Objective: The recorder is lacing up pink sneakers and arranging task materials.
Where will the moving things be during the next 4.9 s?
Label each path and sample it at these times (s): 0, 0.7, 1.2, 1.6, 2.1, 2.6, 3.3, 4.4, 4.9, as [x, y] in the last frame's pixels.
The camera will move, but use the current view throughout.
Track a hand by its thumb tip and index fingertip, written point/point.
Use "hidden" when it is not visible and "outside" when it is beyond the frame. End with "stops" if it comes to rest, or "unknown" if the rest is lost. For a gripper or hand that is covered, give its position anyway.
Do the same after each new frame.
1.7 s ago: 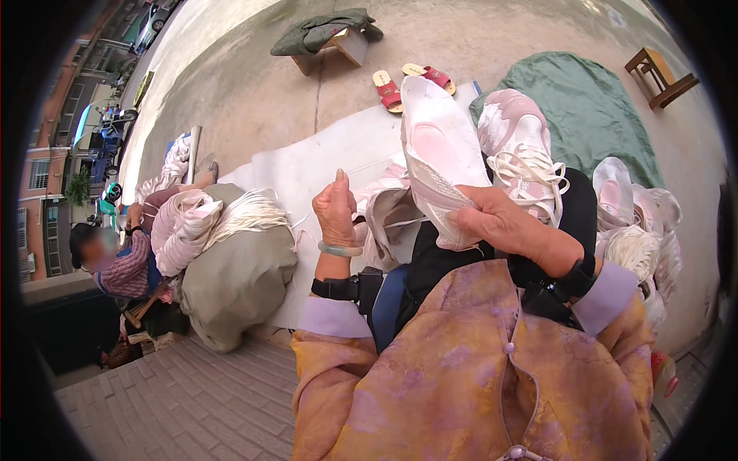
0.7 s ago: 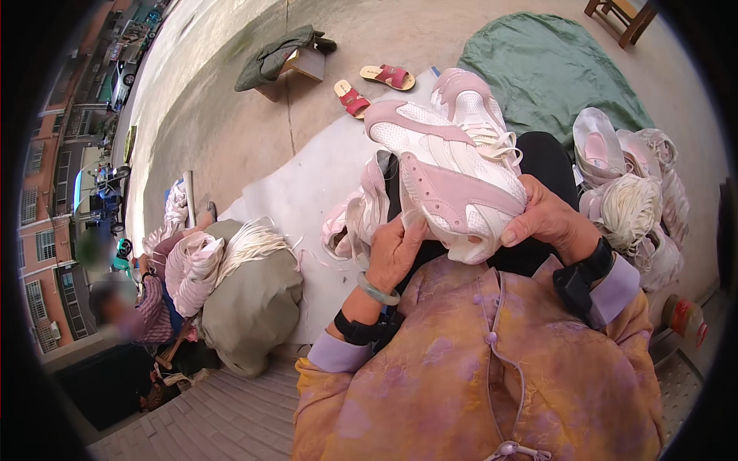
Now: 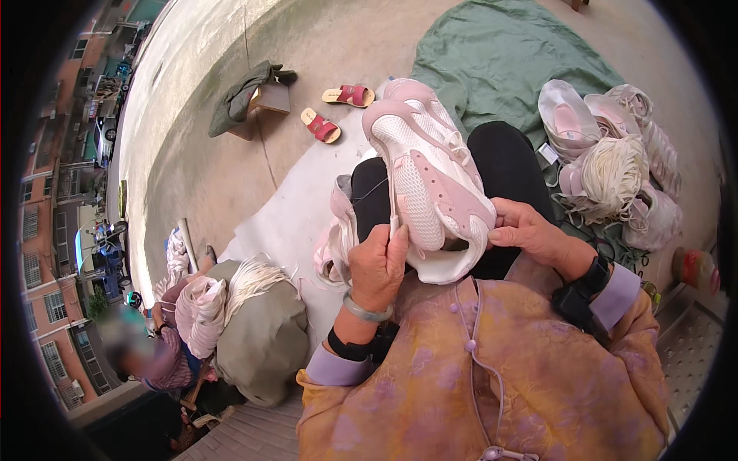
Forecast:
pink and white sneaker upper: [430, 187] [437, 168] [418, 165] [394, 175] [430, 170] [444, 179] [446, 172] [449, 166] [447, 165]
left hand: [401, 229]/[396, 237] [414, 187]/[401, 204] [410, 208]/[405, 211] [397, 226]/[391, 215] [406, 226]/[406, 223] [413, 243]/[411, 225] [412, 236]/[406, 221] [433, 228]/[420, 211] [433, 209]/[421, 200]
right hand: [488, 238]/[467, 223] [483, 159]/[471, 182] [444, 117]/[427, 145] [351, 92]/[349, 112] [425, 123]/[417, 130] [436, 151]/[428, 157] [459, 135]/[451, 143] [477, 121]/[470, 135] [463, 107]/[463, 125]

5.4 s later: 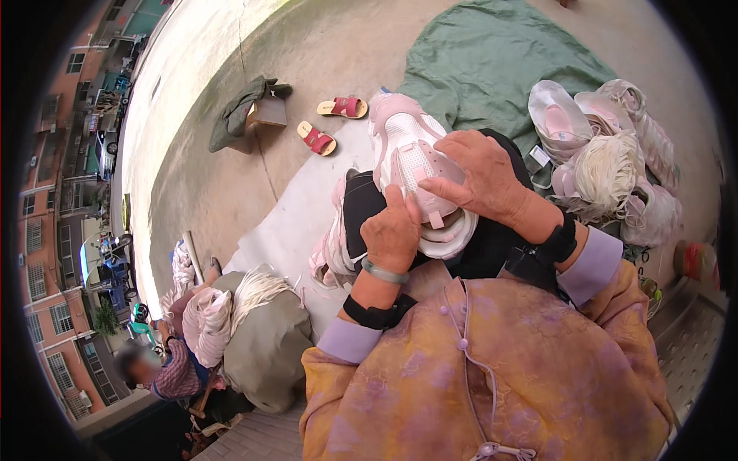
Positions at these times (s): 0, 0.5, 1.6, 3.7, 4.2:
flat white shoelace: hidden hidden hidden [457, 160] [435, 160]
left hand: [410, 195]/[397, 192] [404, 195]/[390, 181] [402, 213]/[394, 203] [403, 192]/[403, 188] [432, 171]/[432, 163]
right hand: [437, 171]/[445, 146] [432, 185]/[438, 171] [588, 189]/[593, 189] [523, 128]/[524, 135] [446, 165]/[437, 153]

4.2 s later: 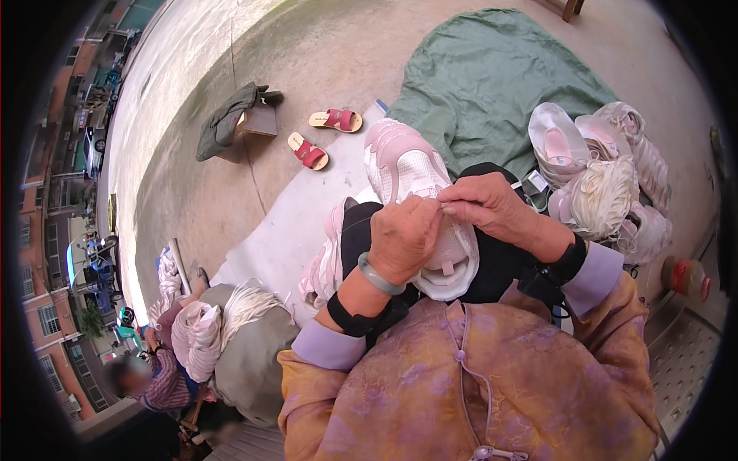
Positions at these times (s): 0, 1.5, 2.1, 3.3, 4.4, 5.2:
flat white shoelace: [441, 204] [421, 195] [416, 193] [429, 189] [419, 179] [410, 222]
left hand: [436, 214]/[437, 207] [417, 199]/[409, 189] [417, 206]/[409, 194] [387, 220]/[387, 205] [118, 274]/[116, 269] [110, 279]/[117, 289]
right hand: [452, 210]/[443, 197] [439, 193]/[438, 188] [428, 191]/[428, 188] [499, 193]/[501, 185] unknown

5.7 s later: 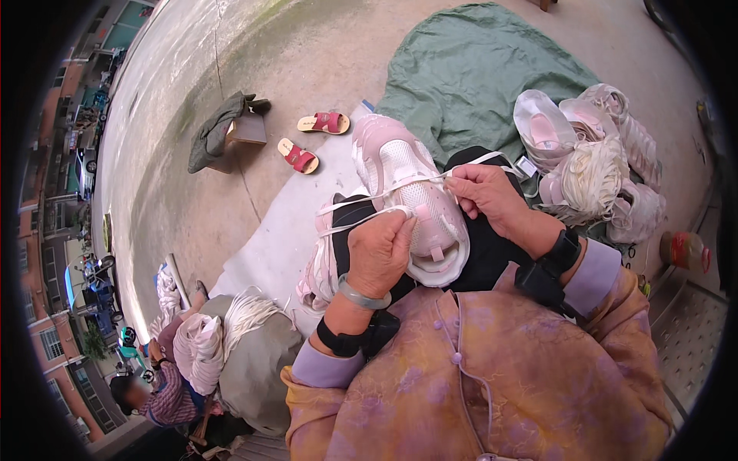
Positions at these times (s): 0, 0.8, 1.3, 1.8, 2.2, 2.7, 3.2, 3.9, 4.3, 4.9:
flat white shoelace: [408, 182] [406, 178] [406, 179] [402, 178] [385, 191] [371, 183] [376, 179] [387, 181] stops
left hand: [407, 220]/[401, 233] [410, 193]/[418, 174] [411, 196]/[417, 177] [406, 194]/[405, 179] [327, 212]/[331, 213] [383, 183]/[379, 183] [380, 179]/[376, 179] [400, 193]/[374, 186] [420, 215]/[389, 182] [398, 207]/[388, 191]
right hand: [449, 180]/[449, 190] [430, 169]/[433, 172] [430, 171]/[432, 169] [419, 181]/[425, 177] [430, 195]/[433, 184] [424, 213]/[406, 190] [424, 211]/[399, 182] [424, 208]/[406, 181] [423, 208]/[406, 178] [408, 198]/[400, 173]

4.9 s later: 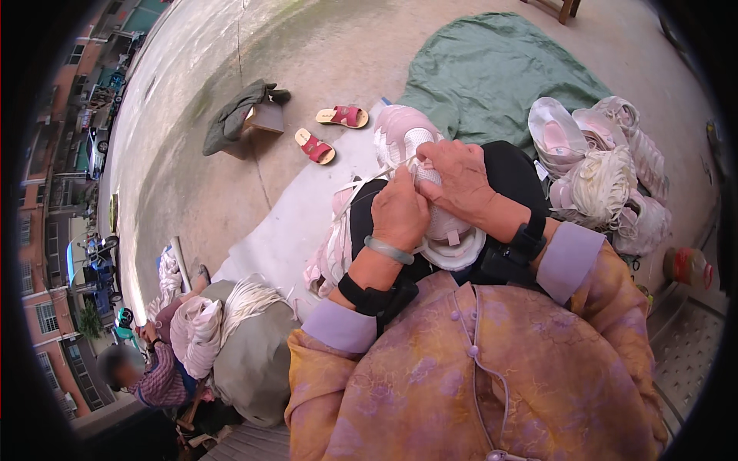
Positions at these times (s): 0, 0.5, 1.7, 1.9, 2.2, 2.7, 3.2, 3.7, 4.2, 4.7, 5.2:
flat white shoelace: [404, 163] [401, 166] [441, 181] [436, 179] [428, 179] [435, 186] [430, 189] [443, 195] [447, 172] [450, 167] [450, 161]
left hand: [417, 192]/[408, 176] [411, 187]/[412, 172] [407, 174]/[402, 163] [403, 173]/[401, 168] [397, 159]/[391, 150] [406, 167]/[405, 157] [399, 174]/[391, 151] [414, 175]/[392, 143] [436, 175]/[402, 129] [440, 173]/[419, 136] [445, 176]/[442, 173]
right hand: [428, 183]/[422, 158] [429, 182]/[422, 161] [558, 218]/[560, 201] [493, 201]/[489, 183] [472, 201]/[470, 189] [581, 285]/[581, 286] [576, 299]/[578, 300] [537, 220]/[534, 192] [453, 192]/[448, 145] [462, 181]/[462, 163] [461, 175]/[458, 165]

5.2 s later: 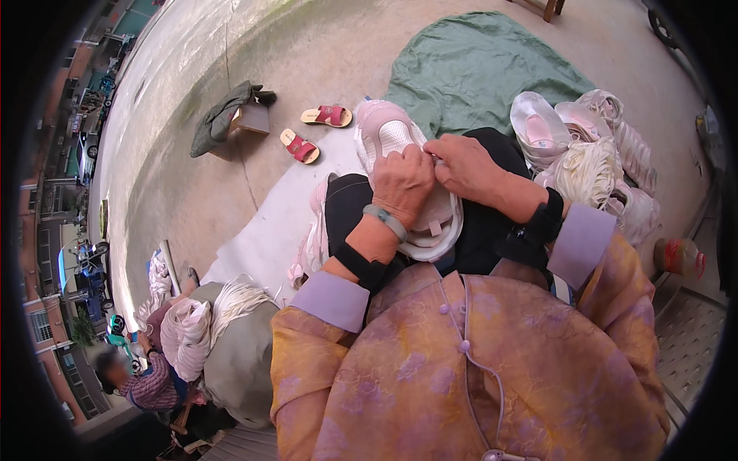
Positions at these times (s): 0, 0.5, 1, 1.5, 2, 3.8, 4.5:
flat white shoelace: [428, 152] [410, 166] [402, 168] [406, 165] [403, 166] [401, 168] [407, 166]
left hand: [423, 166]/[420, 164] [293, 273]/[294, 282] [197, 335]/[203, 332] [140, 342]/[140, 325] [143, 339]/[154, 343] [345, 186]/[331, 154] [405, 187]/[387, 151]
right hand: [438, 165]/[435, 156] [440, 177]/[443, 164] [429, 155]/[433, 154] [433, 158]/[429, 153] [429, 136]/[426, 130] [494, 140]/[481, 152] [411, 176]/[403, 190]

